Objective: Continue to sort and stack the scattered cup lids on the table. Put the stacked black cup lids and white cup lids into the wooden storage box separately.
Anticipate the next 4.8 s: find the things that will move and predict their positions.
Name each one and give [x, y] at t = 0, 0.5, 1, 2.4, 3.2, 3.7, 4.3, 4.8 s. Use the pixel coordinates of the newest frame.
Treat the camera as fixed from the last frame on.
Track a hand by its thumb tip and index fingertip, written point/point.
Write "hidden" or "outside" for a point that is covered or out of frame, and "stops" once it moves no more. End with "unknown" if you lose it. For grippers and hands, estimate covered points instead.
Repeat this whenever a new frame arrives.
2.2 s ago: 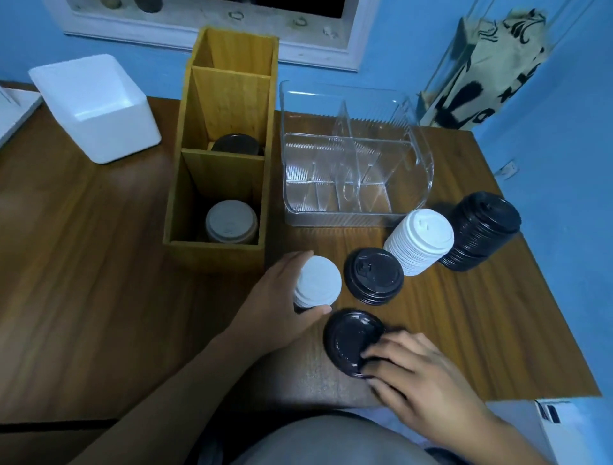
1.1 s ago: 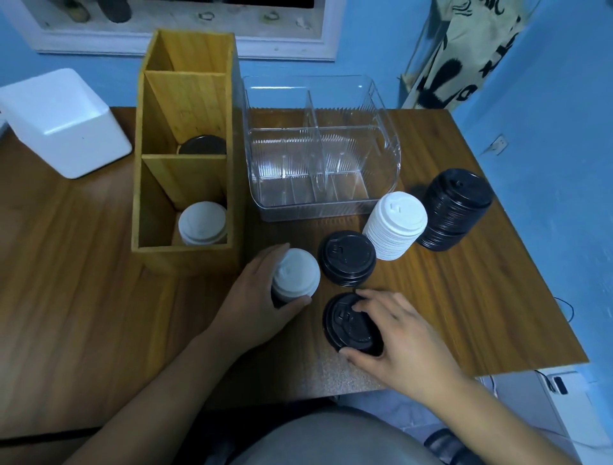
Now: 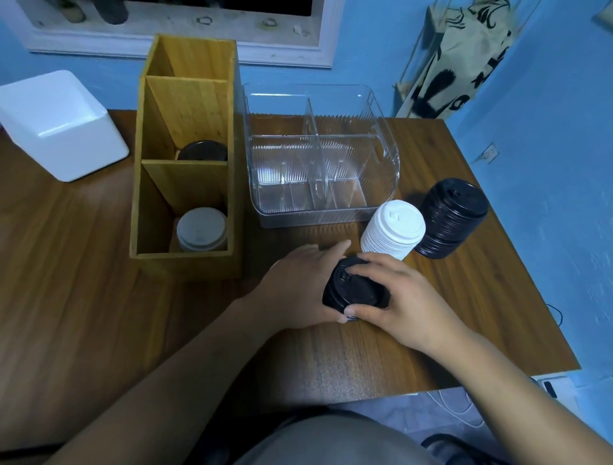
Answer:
short stack of white cup lids: hidden [311, 284] [293, 284] [409, 218] hidden hidden hidden hidden
thin stack of black cup lids: [358, 285] [354, 286] [353, 292] [451, 307] [489, 177] hidden hidden hidden
short stack of black cup lids: [337, 291] [346, 295] [349, 300] [451, 313] [491, 189] hidden hidden hidden
tall stack of white cup lids: [393, 231] [393, 231] [393, 231] [396, 241] [402, 230] [400, 229] [405, 227] [400, 229]
left hand: [355, 316]/[349, 238] [343, 304]/[347, 229] [301, 313]/[287, 254] [410, 249]/[400, 209] [418, 246]/[408, 202] [414, 245]/[402, 202] [422, 246]/[396, 197] [415, 257]/[387, 200]
right hand: [346, 312]/[347, 269] [345, 316]/[346, 270] [342, 325]/[351, 276] [447, 344]/[438, 294] [476, 214]/[480, 162] [468, 199]/[462, 173] [466, 210]/[482, 160] [448, 247]/[475, 176]

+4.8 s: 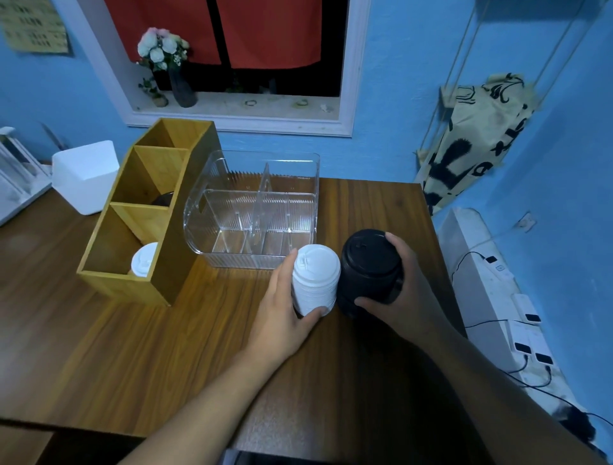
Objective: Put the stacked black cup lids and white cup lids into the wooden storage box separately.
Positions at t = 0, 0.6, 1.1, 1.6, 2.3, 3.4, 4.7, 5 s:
tall stack of white cup lids: [315, 280] [212, 292] [206, 290] stops
tall stack of black cup lids: [369, 271] [263, 286] [252, 292] [281, 288] [169, 146] [140, 152] [135, 166] [126, 162]
left hand: [325, 310]/[295, 250] [223, 323]/[176, 263] [235, 376]/[222, 321] [288, 339]/[260, 295] [196, 219]/[145, 161] [168, 196]/[115, 152] [138, 213]/[97, 174] [152, 288]/[133, 247]
right hand: [355, 304]/[383, 236] [246, 321]/[270, 251] [249, 297]/[262, 256] [271, 288]/[279, 255] [150, 112]/[157, 78] [114, 134]/[127, 114] [127, 161]/[139, 131] [160, 196]/[162, 170]

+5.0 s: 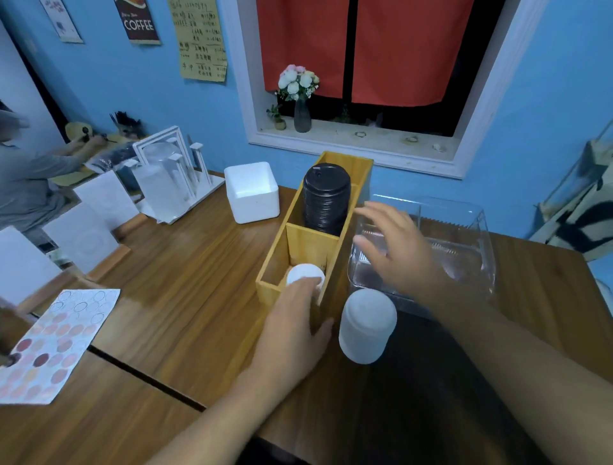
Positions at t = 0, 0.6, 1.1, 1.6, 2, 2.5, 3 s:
tall stack of white cup lids: [367, 325] [367, 327] [333, 262] [303, 251] [306, 254] [303, 258] [303, 263]
left hand: [333, 317]/[322, 274] [366, 367]/[350, 321] [331, 308]/[311, 253] [310, 280]/[282, 234] [311, 280]/[279, 246] [312, 278]/[283, 258] [299, 280]/[281, 254]
right hand: [358, 233]/[358, 208] [365, 344]/[375, 311] [340, 271]/[349, 235] [301, 253]/[304, 225] [306, 259]/[306, 235] [304, 267]/[304, 246] [307, 265]/[305, 242]

